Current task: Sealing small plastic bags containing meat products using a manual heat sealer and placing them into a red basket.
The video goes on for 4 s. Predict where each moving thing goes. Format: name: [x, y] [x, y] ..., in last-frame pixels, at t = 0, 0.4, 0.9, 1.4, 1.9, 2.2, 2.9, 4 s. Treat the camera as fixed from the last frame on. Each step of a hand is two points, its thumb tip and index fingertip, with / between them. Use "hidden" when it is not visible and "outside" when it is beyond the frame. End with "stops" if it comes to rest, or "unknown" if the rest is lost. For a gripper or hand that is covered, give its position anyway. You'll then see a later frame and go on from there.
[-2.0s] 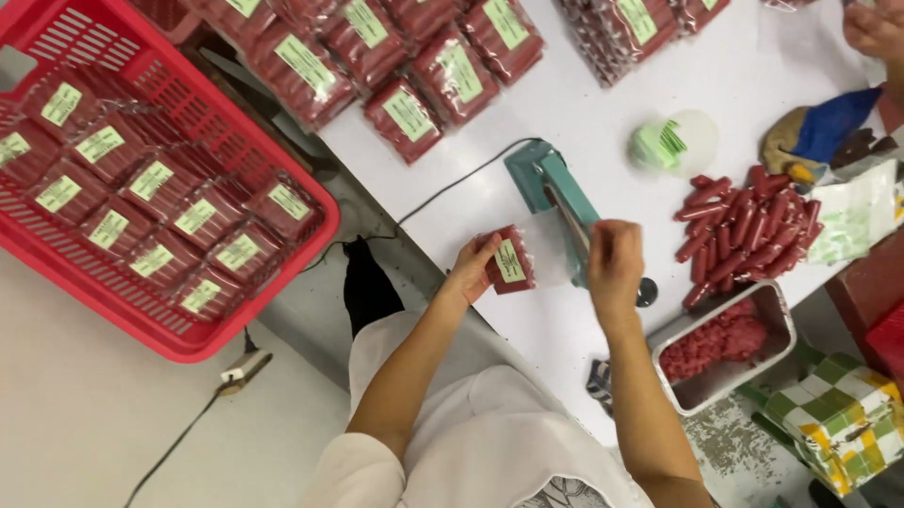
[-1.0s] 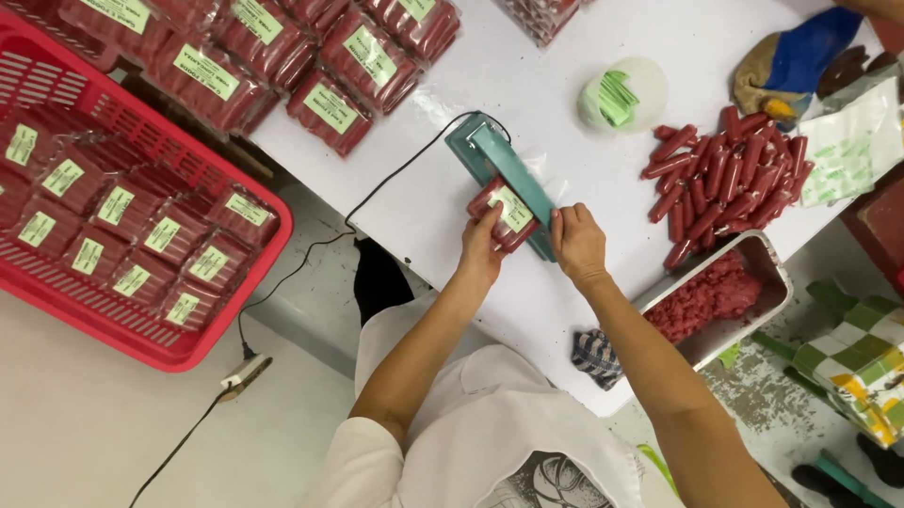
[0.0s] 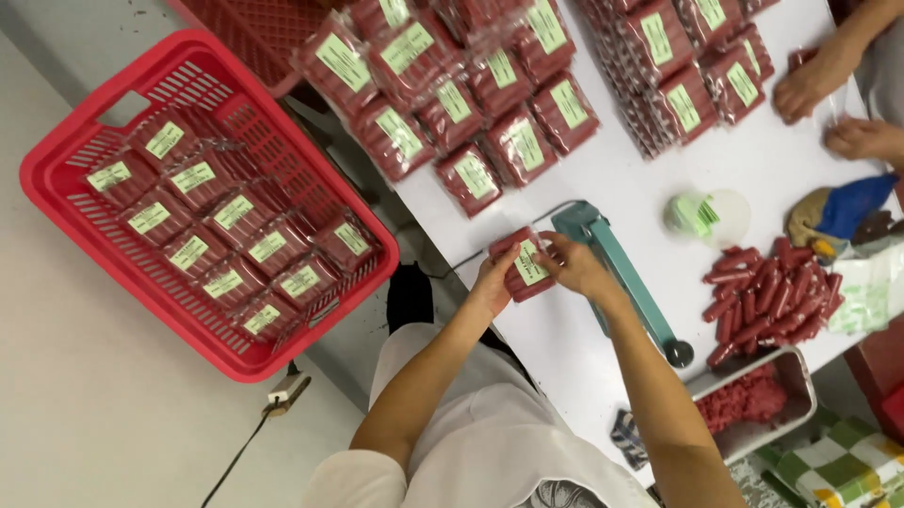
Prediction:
teal heat sealer with hinged lever: [621, 279] [621, 279] [621, 279] [602, 261] [599, 257] [606, 261] [619, 281] [602, 260]
labelled bag of red sausages: [565, 111] [561, 117] [575, 292] [590, 288] [592, 286] [595, 284] [513, 266] [515, 256]
labelled bag of red sausages: [520, 147] [520, 147] [520, 147] [520, 147] [520, 147] [520, 147] [520, 147] [582, 314]
left hand: [524, 239]/[525, 238] [522, 275]/[507, 257] [569, 273]/[567, 268] [590, 265]/[582, 263] [593, 272]/[577, 269] [598, 269]/[589, 265] [524, 265]/[506, 259] [577, 276]/[570, 285]
right hand: [537, 261]/[539, 237] [555, 130]/[591, 95] [617, 277]/[631, 262] [628, 300]/[634, 303] [631, 294]/[631, 302] [644, 295]/[641, 302] [531, 173]/[548, 155] [630, 294]/[642, 299]

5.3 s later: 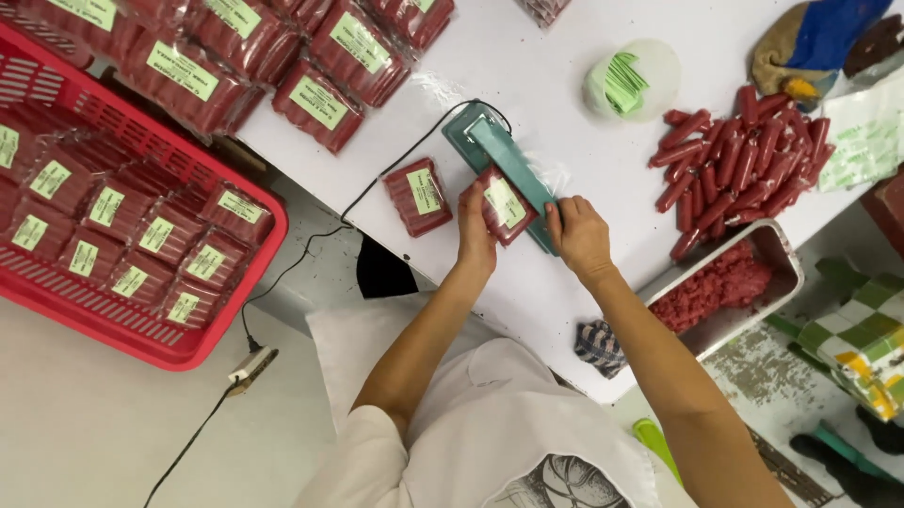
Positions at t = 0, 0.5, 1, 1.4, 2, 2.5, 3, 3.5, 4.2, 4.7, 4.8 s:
teal heat sealer with hinged lever: [508, 169] [513, 178] [500, 197] [500, 197] [500, 197] [509, 172] [506, 169] [507, 172] [485, 189] stops
labelled bag of red sausages: [503, 205] [500, 204] [427, 226] [427, 208] [413, 206] [413, 206] [413, 206] [413, 206] hidden hidden hidden
labelled bag of red sausages: [417, 11] [417, 11] [417, 11] [417, 11] [430, 154] [496, 271] [498, 207] [498, 206] [415, 202] stops
labelled bag of red sausages: [319, 106] [319, 106] [319, 106] [319, 106] [319, 106] [319, 106] [319, 106] [319, 106] [319, 106] [324, 115] [325, 133]
left hand: [479, 172]/[484, 180] [491, 185]/[485, 185] [412, 208]/[411, 207] [429, 202]/[412, 199] [409, 185]/[400, 167] [507, 265]/[503, 247] [493, 186]/[483, 187] [498, 185]/[488, 181] [421, 208]/[388, 192] [318, 131]/[308, 127] [311, 122]/[310, 126]
right hand: [549, 208]/[559, 213] [566, 203]/[571, 208] [435, 224]/[451, 201] [419, 155]/[419, 126] [409, 178]/[433, 139] [549, 218]/[571, 209] [547, 209]/[557, 213] [550, 203]/[561, 212] [431, 196]/[441, 172] [337, 118]/[356, 84] [337, 132]/[352, 120]

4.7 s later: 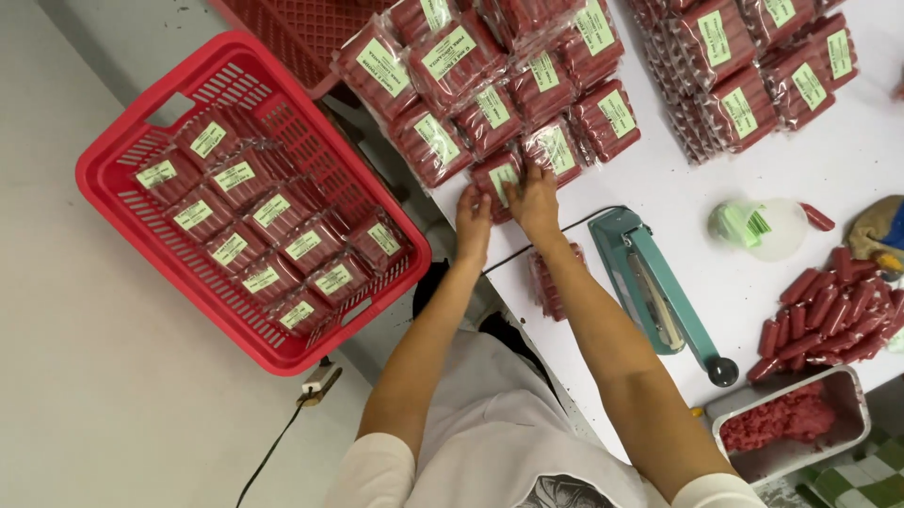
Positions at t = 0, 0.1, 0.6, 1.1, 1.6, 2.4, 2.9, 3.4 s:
teal heat sealer with hinged lever: [658, 288] [658, 288] [658, 288] [644, 268] [630, 263] [660, 290] stops
labelled bag of red sausages: [500, 183] [496, 197] [577, 299] [641, 318] [651, 312] [619, 342] [570, 290] [544, 308]
left hand: [485, 193]/[470, 185] [487, 186]/[473, 185] [577, 278]/[571, 262] [641, 289]/[626, 287] [631, 283]/[619, 289] [619, 319]/[599, 301] [577, 290]/[525, 266] [543, 290]/[539, 275]
right hand: [502, 187]/[526, 164] [497, 197]/[509, 190] [683, 271]/[689, 277] [674, 303]/[680, 310] [657, 303]/[665, 306] [605, 318]/[616, 299] [567, 272]/[585, 252] [549, 298]/[568, 280]

